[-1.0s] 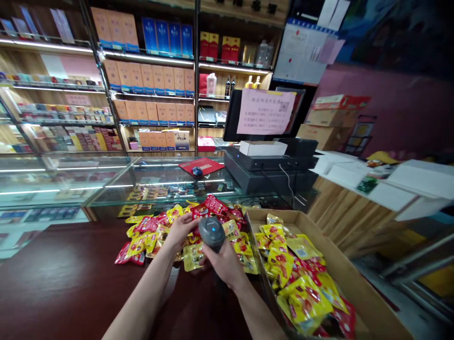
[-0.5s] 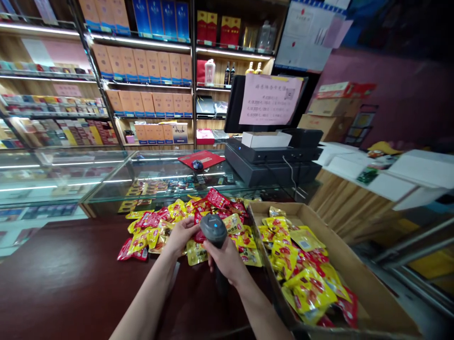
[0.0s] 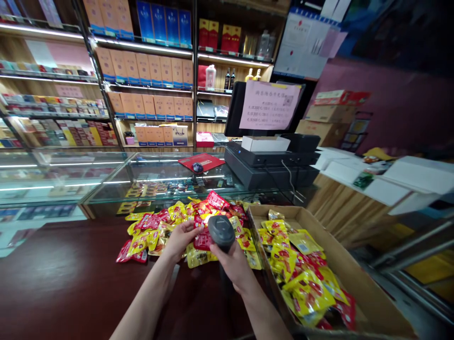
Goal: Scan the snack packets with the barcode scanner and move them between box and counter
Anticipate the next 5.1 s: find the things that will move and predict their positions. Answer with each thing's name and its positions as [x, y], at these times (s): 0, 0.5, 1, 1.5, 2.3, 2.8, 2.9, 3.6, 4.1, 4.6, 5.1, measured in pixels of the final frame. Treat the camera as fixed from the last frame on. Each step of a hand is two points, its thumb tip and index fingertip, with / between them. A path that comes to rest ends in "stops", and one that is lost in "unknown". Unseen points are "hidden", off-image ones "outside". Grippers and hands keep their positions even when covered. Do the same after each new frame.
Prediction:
dark gray barcode scanner: [223, 242] [319, 276] [331, 270] [223, 243] [224, 248] [218, 261] [215, 263] [213, 253] [211, 246] [229, 228] [316, 245]
red snack packet: [204, 237] [278, 249] hidden hidden hidden hidden hidden hidden hidden hidden hidden
yellow snack packet: hidden [213, 226] [213, 226] [200, 222] [206, 237] [201, 221] [203, 221] [204, 209] [202, 206] [205, 211] [283, 221]
left hand: [203, 229]/[203, 226] [270, 232]/[278, 239] [271, 225]/[275, 226] [192, 217]/[194, 211] [209, 245]/[204, 243] [201, 223]/[194, 223] [200, 221]/[194, 222] [201, 210]/[196, 213] [200, 207]/[195, 209] [200, 210]/[202, 213] [263, 196]/[280, 208]
right hand: [210, 243]/[210, 238] [305, 266]/[297, 255] [316, 257]/[307, 246] [213, 237]/[213, 234] [213, 244]/[214, 239] [204, 264]/[205, 264] [202, 266]/[204, 266] unknown

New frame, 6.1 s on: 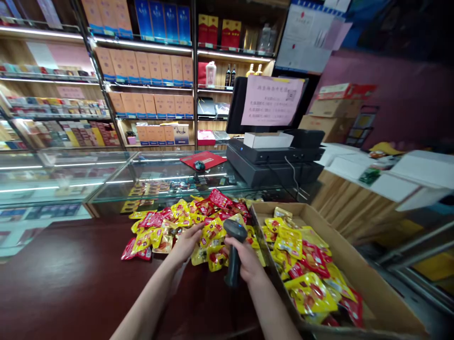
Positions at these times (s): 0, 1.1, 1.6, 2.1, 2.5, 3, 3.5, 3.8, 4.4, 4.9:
dark gray barcode scanner: [235, 245] [222, 236] [216, 243] [217, 243] [230, 237] [315, 269] [381, 266] [293, 261] [245, 263] [232, 252]
yellow snack packet: [212, 231] [202, 225] [206, 208] [206, 209] [208, 225] [261, 244] [288, 239] stops
yellow snack packet with red picture: [216, 257] [216, 257] [216, 257] [216, 257] [216, 257] [216, 257] [216, 257] [216, 257] [221, 254] [207, 247]
left hand: [205, 230]/[206, 224] [203, 221]/[194, 227] [207, 206]/[204, 208] [207, 207]/[204, 209] [208, 217]/[203, 222] [256, 216]/[268, 237] [284, 203]/[290, 220] [236, 215]/[242, 230] [214, 270]/[216, 249] [206, 256]/[211, 246]
right hand: [225, 238]/[226, 235] [213, 236]/[213, 233] [204, 243]/[208, 245] [205, 242]/[208, 246] [218, 234]/[219, 229] [300, 255]/[291, 246] [361, 249]/[349, 240] [280, 251]/[274, 243] [233, 255]/[234, 248] [222, 247]/[221, 241]

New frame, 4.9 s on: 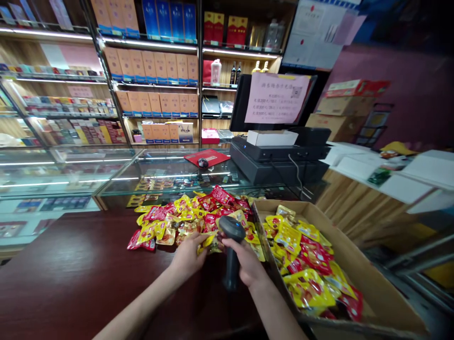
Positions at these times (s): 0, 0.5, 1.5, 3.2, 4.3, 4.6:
dark gray barcode scanner: [232, 245] [220, 229] [216, 221] [325, 227] [231, 244] [224, 242]
yellow snack packet with red picture: [209, 242] [206, 230] [201, 204] [288, 236] stops
right hand: [222, 239]/[222, 234] [209, 227]/[209, 221] [204, 217]/[208, 225] [308, 215]/[304, 212] [223, 240]/[223, 237] [217, 241]/[214, 234]

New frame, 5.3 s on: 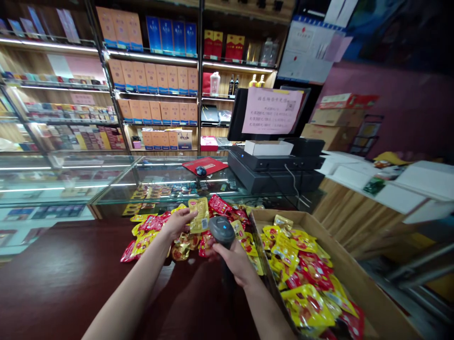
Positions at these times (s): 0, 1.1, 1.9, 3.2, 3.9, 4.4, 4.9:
dark gray barcode scanner: [224, 243] [218, 249] [297, 256] [240, 247] [230, 257] [224, 260] [216, 267]
pale gold snack packet: hidden [202, 215] [259, 240] [293, 251] stops
pale gold snack packet: [238, 229] [238, 229] hidden [228, 228] [213, 244] [204, 243] [203, 248]
right hand: [211, 244]/[211, 241] [207, 251]/[209, 255] [285, 246]/[280, 239] [233, 236]/[234, 234] [221, 247]/[224, 244] [214, 251]/[215, 249] [206, 269]/[206, 273]

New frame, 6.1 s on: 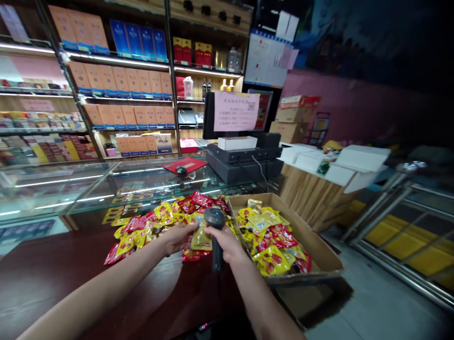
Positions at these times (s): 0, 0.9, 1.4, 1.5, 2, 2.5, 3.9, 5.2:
dark gray barcode scanner: [216, 232] [245, 223] [214, 248] [214, 249] [207, 248] [206, 244] [201, 221] [254, 243]
pale gold snack packet: [201, 235] [276, 230] stops
red snack packet: hidden [198, 245] [198, 245] [198, 245] [189, 254] [188, 243] [190, 216] [225, 250]
left hand: [200, 223]/[201, 228] [205, 198]/[215, 212] [171, 229]/[183, 235] [172, 231]/[184, 235] [183, 240]/[190, 242] [187, 233]/[188, 230] [195, 210]/[195, 207] [220, 219]/[227, 230]
right hand: [205, 228]/[206, 224] [236, 216]/[235, 212] [203, 243]/[204, 240] [204, 243]/[204, 240] [198, 247]/[196, 242] [196, 243]/[196, 240] [191, 222]/[193, 226] [242, 234]/[241, 232]

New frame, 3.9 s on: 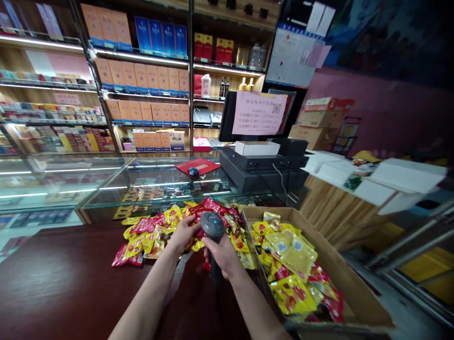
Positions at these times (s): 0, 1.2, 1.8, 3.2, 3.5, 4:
dark gray barcode scanner: [214, 238] [278, 279] [348, 251] [215, 255] [213, 251] [214, 228]
red snack packet: [199, 223] [235, 268] [308, 256] hidden hidden hidden
red snack packet: [208, 263] [208, 263] [208, 263] [202, 253] [199, 251] [195, 220]
left hand: [207, 223]/[207, 219] [236, 240]/[244, 254] [279, 208]/[279, 220] [200, 240]/[201, 241] [197, 248]/[195, 241] [200, 223]/[198, 216]
right hand: [203, 238]/[204, 242] [263, 265]/[261, 261] [332, 239]/[329, 235] [206, 249]/[205, 245] [204, 247]/[205, 242] [202, 227]/[202, 223]

